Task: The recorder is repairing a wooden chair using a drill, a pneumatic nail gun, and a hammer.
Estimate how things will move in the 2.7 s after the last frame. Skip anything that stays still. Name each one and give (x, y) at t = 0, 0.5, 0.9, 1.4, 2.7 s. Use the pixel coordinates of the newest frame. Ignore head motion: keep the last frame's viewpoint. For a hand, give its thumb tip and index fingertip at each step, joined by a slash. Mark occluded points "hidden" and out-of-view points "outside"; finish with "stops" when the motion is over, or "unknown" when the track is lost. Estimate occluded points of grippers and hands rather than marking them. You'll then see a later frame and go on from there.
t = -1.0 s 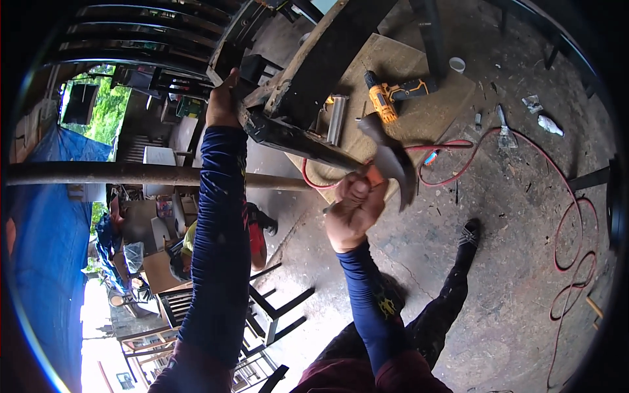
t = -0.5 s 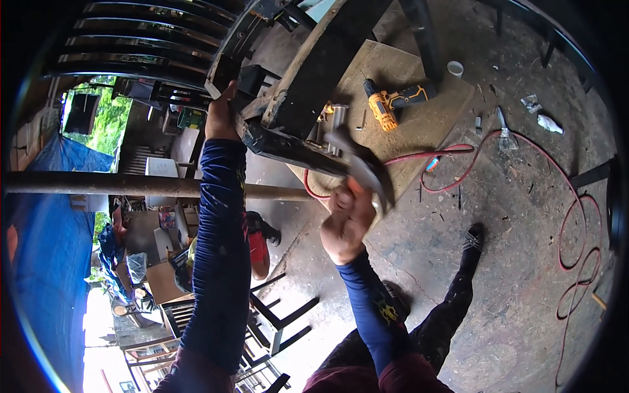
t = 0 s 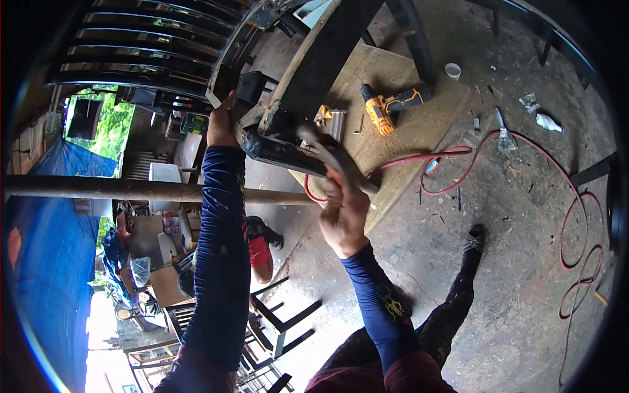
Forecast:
claw hammer with orange handle: (335, 165) (339, 147) (379, 169) (339, 167) (442, 102)
left hand: (233, 88)/(237, 87) (234, 93)/(237, 89) (231, 93)/(236, 91) (231, 89)/(233, 89) (413, 326)/(413, 321)
right hand: (336, 179)/(332, 156) (342, 163)/(340, 149) (359, 184)/(354, 172) (333, 187)/(328, 171) (457, 112)/(447, 105)

